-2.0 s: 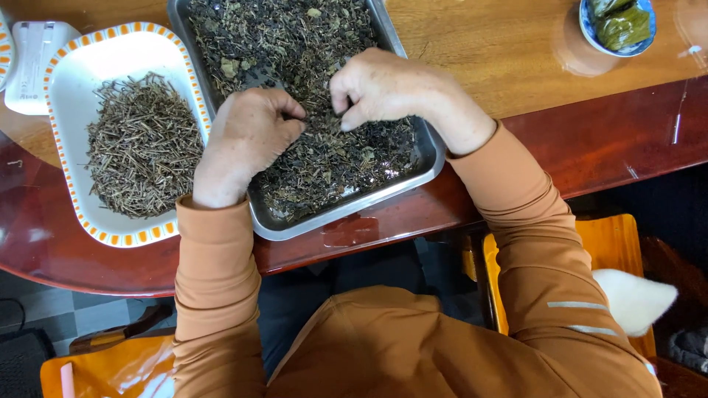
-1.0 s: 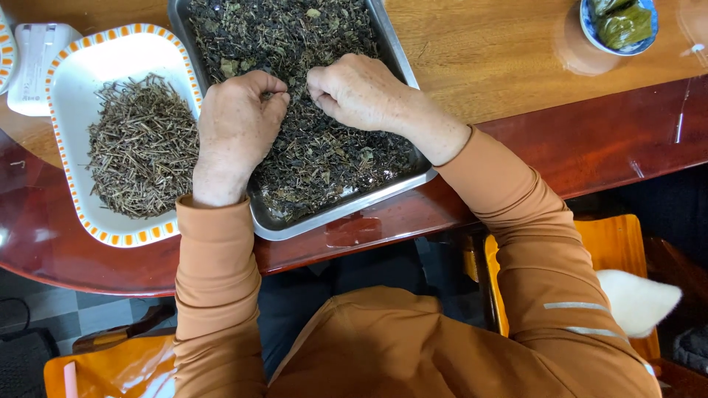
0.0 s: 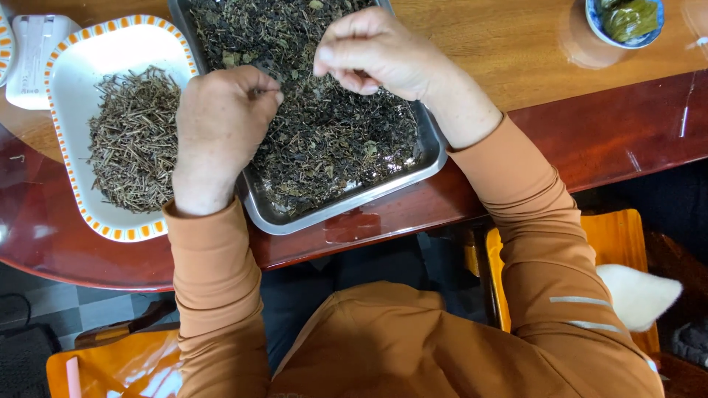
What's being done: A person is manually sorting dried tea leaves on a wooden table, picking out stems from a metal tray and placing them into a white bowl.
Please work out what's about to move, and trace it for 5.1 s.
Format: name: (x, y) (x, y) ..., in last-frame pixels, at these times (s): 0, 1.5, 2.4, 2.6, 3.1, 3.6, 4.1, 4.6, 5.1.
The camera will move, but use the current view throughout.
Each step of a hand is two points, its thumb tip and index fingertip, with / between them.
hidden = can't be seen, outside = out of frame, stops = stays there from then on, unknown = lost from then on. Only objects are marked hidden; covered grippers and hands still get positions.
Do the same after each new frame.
left hand: (280, 89)/(283, 92) (255, 75)/(259, 83) (294, 129)/(282, 131) (293, 137)/(279, 127) (277, 127)/(279, 138) (259, 70)/(277, 85) (246, 65)/(243, 57) (289, 66)/(287, 58) (287, 102)/(298, 106)
right hand: (317, 57)/(321, 75) (291, 124)/(287, 131) (321, 74)/(317, 79) (324, 76)/(320, 77) (327, 99)/(325, 107) (315, 74)/(315, 82) (312, 85)/(310, 87) (318, 92)/(322, 100) (330, 56)/(328, 41)

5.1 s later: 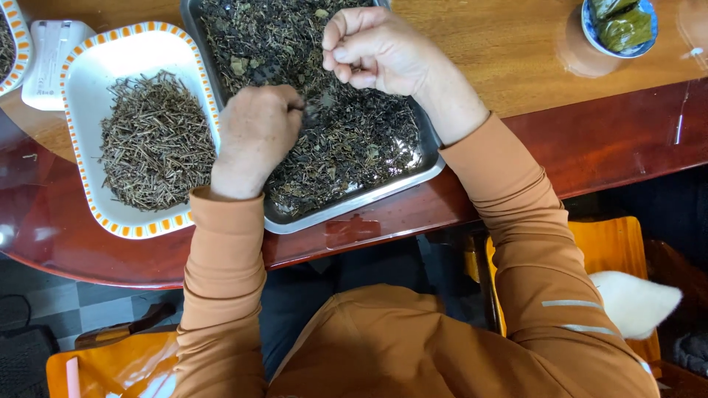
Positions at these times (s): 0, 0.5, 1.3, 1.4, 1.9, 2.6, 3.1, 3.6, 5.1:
left hand: (292, 106)/(303, 110) (286, 101)/(295, 98) (315, 94)/(306, 92) (309, 92)/(302, 93) (272, 56)/(269, 64) (261, 49)/(272, 63) (276, 49)/(294, 62) (295, 60)/(299, 56) (251, 40)/(247, 57)
right hand: (335, 62)/(333, 48) (319, 117)/(314, 106) (316, 88)/(316, 90) (310, 86)/(310, 89) (315, 86)/(312, 91) (321, 95)/(328, 103) (337, 74)/(333, 83) (320, 89)/(336, 103) (353, 57)/(354, 65)

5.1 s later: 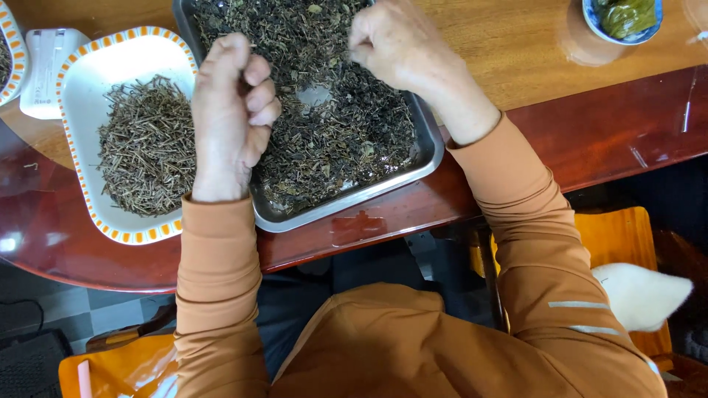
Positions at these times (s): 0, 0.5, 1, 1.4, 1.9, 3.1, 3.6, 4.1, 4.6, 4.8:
small bunch of tea stems: (242, 82) (235, 78) (240, 86) (226, 76) (234, 86) hidden hidden hidden (253, 83) (246, 73)
left hand: (242, 41)/(239, 58) (223, 51)/(226, 43) (225, 46)/(237, 26) (223, 41)/(226, 20) (253, 67)/(237, 20) (298, 59)/(292, 44) (301, 65)/(300, 54) (288, 58)/(287, 65) (235, 37)/(243, 52) (238, 43)/(232, 48)
right hand: (348, 54)/(349, 62) (341, 64)/(335, 67) (348, 90)/(352, 87) (321, 163)/(297, 151) (338, 71)/(334, 71) (299, 66)/(301, 70) (300, 69)/(319, 76) (293, 61)/(315, 68) (312, 116)/(309, 116) (322, 103)/(326, 112)

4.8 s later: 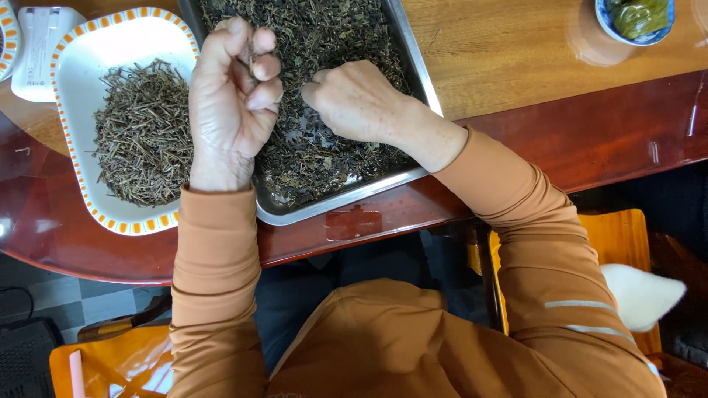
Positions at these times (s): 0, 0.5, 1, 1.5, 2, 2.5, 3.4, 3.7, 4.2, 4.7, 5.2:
small bunch of tea stems: (250, 61) (257, 72) hidden hidden hidden hidden (246, 85) hidden hidden hidden hidden
left hand: (243, 29)/(236, 34) (268, 34)/(282, 28) (295, 72)/(298, 75) (310, 107)/(314, 106) (317, 125)/(319, 127) (305, 90)/(300, 101) (254, 49)/(247, 39) (294, 69)/(302, 66) (296, 100)/(294, 92) (297, 85)/(291, 94) (291, 71)/(303, 77)
right hand: (327, 95)/(331, 105) (335, 48)/(331, 44) (327, 98)/(334, 112) (328, 59)/(324, 71) (351, 5)/(350, 17) (337, 97)/(334, 102) (326, 83)/(323, 80) (333, 89)/(336, 93) (345, 64)/(348, 68) (336, 69)/(334, 71) (361, 71)/(363, 61)

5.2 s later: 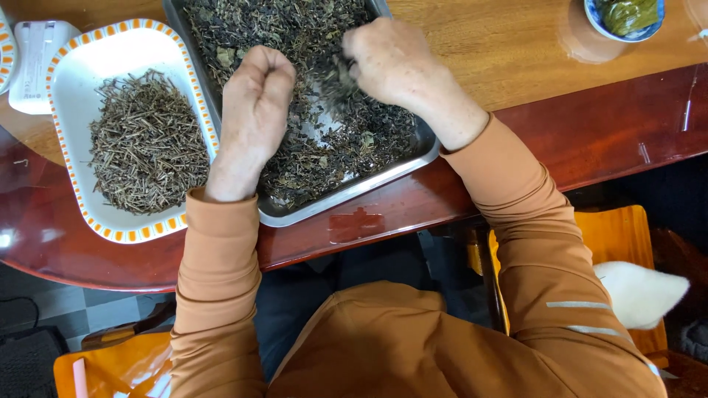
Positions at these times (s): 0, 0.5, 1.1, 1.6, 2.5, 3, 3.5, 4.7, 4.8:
small bunch of tea stems: hidden hidden hidden (352, 65) hidden hidden hidden (371, 61) (370, 52)
left hand: (278, 77)/(290, 83) (238, 43)/(247, 59) (257, 49)/(258, 51) (263, 74)/(269, 76) (283, 84)/(281, 92) (287, 77)/(280, 84) (290, 85)/(290, 89) (287, 76)/(289, 86) (302, 83)/(306, 65)
right hand: (351, 75)/(353, 65) (341, 113)/(344, 113) (323, 94)/(333, 99) (323, 50)/(314, 49) (408, 65)/(408, 78) (334, 78)/(339, 77) (343, 122)/(353, 120) (333, 35)/(347, 48) (337, 29)/(346, 34)

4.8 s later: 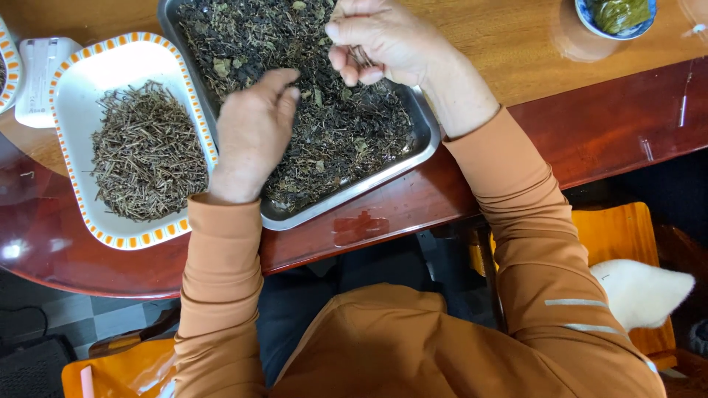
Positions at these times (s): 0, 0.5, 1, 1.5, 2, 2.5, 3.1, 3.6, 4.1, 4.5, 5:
small bunch of tea stems: (360, 56) hidden hidden hidden hidden hidden hidden hidden hidden (337, 97) hidden
left hand: (295, 89)/(299, 71) (261, 102)/(283, 99) (278, 85)/(286, 75) (321, 131)/(310, 128) (307, 106)/(311, 113) (268, 61)/(270, 83) (221, 46)/(236, 75) (233, 64)/(236, 77) (238, 57)/(245, 73) (241, 55)/(254, 71) (245, 58)/(259, 74)
right hand: (327, 36)/(336, 40) (355, 61)/(360, 76) (321, 108)/(309, 105) (334, 109)/(335, 109) (325, 86)/(327, 84) (318, 128)/(314, 126) (319, 97)/(327, 94) (310, 123)/(310, 130) (298, 93)/(310, 99) (297, 83)/(317, 94) (302, 58)/(313, 59)

